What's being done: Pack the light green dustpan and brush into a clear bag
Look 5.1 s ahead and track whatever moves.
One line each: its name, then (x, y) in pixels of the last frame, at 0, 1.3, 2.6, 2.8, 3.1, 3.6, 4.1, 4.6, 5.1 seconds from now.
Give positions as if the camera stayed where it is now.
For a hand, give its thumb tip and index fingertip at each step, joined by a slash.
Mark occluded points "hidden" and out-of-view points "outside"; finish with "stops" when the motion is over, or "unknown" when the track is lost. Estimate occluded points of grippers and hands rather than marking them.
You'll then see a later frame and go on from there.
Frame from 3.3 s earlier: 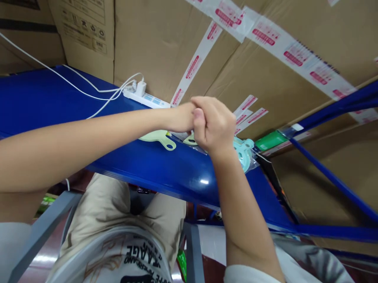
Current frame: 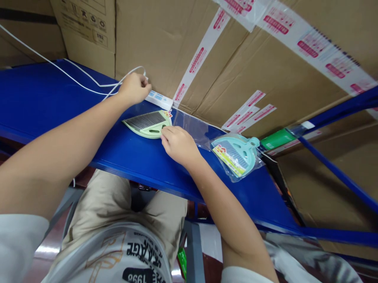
light green dustpan: (149, 127) (157, 111) (159, 96) (156, 96) (159, 102) (165, 106) (171, 101) (162, 88) (160, 85)
light green hand brush: (150, 123) (157, 113) (160, 97) (157, 98) (161, 104) (166, 108) (172, 102) (163, 90) (161, 87)
clear plastic bag: (194, 129) (194, 129) (190, 131) (191, 130) (191, 130) (194, 129) (184, 129) (162, 131) (180, 127)
left hand: (146, 88)/(147, 92) (165, 101)/(161, 103) (157, 91)/(158, 88) (155, 91)/(153, 89) (159, 98)/(157, 98) (163, 100)/(162, 100) (165, 96)/(169, 95) (161, 85)/(158, 83) (164, 81)/(157, 77)
right hand: (162, 136)/(158, 138) (168, 128)/(173, 121) (198, 115)/(198, 118) (200, 123)/(202, 123) (199, 124)/(201, 126) (205, 128)/(205, 121) (204, 123)/(207, 115) (182, 128)/(187, 127) (195, 122)/(196, 120)

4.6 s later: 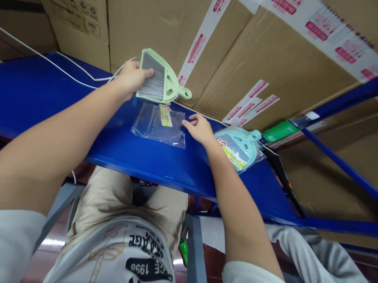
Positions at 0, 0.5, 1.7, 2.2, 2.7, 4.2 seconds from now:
light green dustpan: (159, 79) (156, 75) (171, 91) (170, 94) (174, 97) (197, 131)
light green hand brush: (160, 81) (157, 78) (172, 92) (171, 95) (174, 99) (198, 131)
clear plastic bag: (159, 125) (179, 120) (193, 107) (188, 106) (185, 105) (194, 131)
left hand: (158, 76)/(155, 74) (161, 72)/(153, 68) (167, 84)/(169, 81) (164, 86)/(165, 87) (166, 84)/(160, 85) (171, 124)/(168, 110)
right hand: (181, 122)/(187, 121) (194, 115)/(196, 113) (204, 110)/(205, 107) (200, 107)/(204, 107) (203, 111)/(206, 108) (222, 128)/(219, 125)

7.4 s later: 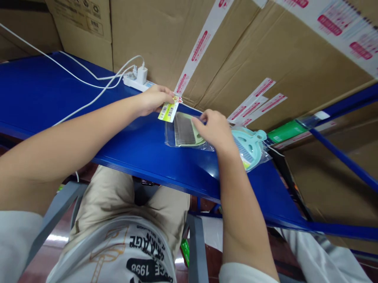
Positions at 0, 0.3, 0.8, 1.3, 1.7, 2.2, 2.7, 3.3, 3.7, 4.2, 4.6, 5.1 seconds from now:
yellow and white label card: (169, 110) (170, 111) (167, 113) (167, 114) (166, 114) (163, 125) (177, 126) (172, 132) (177, 132) (180, 131) (181, 132) (183, 126)
left hand: (173, 105)/(174, 98) (174, 107)/(177, 99) (171, 111)/(175, 105) (173, 111)/(176, 105) (172, 111)/(173, 105) (172, 125)/(176, 121) (178, 126)/(184, 118) (175, 126)/(176, 115) (182, 125)/(176, 112) (181, 125)/(176, 113) (179, 131)/(178, 115) (182, 122)/(175, 109)
right hand: (192, 120)/(196, 123) (174, 131)/(176, 122) (175, 130)/(178, 123) (176, 133)/(176, 122) (181, 128)/(180, 122) (181, 125)/(182, 122) (182, 126)/(183, 121) (179, 125)/(182, 121) (179, 126)/(183, 121) (177, 123)/(181, 121) (216, 123)/(214, 124) (210, 128)/(208, 129)

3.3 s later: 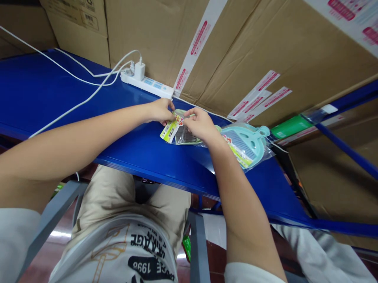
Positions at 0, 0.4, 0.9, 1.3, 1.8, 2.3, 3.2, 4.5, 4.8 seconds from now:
light green dustpan: (188, 134) (188, 134) (188, 134) (188, 134) (193, 129) stops
light green hand brush: (187, 135) (187, 135) (187, 135) (187, 135) (195, 130) stops
yellow and white label card: (171, 129) (177, 129) (180, 128) (180, 129) (183, 123) (182, 124) (177, 122) (185, 124) (186, 126)
left hand: (175, 123)/(176, 112) (182, 122)/(175, 109) (180, 122)/(176, 110) (179, 128)/(178, 112) (181, 119)/(175, 106) (182, 118)/(177, 109) (176, 120)/(182, 109) (184, 120)/(181, 110) (187, 124)/(184, 113)
right hand: (179, 122)/(182, 118) (179, 123)/(182, 118) (176, 120)/(181, 118) (217, 119)/(215, 121) (210, 124)/(209, 126) (210, 126)/(207, 127) stops

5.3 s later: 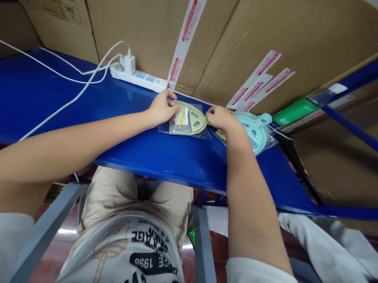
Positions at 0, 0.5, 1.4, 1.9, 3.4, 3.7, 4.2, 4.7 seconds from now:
left hand: (181, 110)/(178, 98) (177, 107)/(174, 95) (175, 107)/(174, 94) (176, 113)/(175, 102) (172, 116)/(176, 115) (171, 116)/(174, 116) (168, 117)/(171, 116) (166, 117)/(169, 116)
right hand: (207, 117)/(202, 119) (206, 116)/(201, 119) (205, 115)/(201, 119) (205, 115)/(200, 118) (211, 124)/(206, 116) (212, 124)/(207, 116) stops

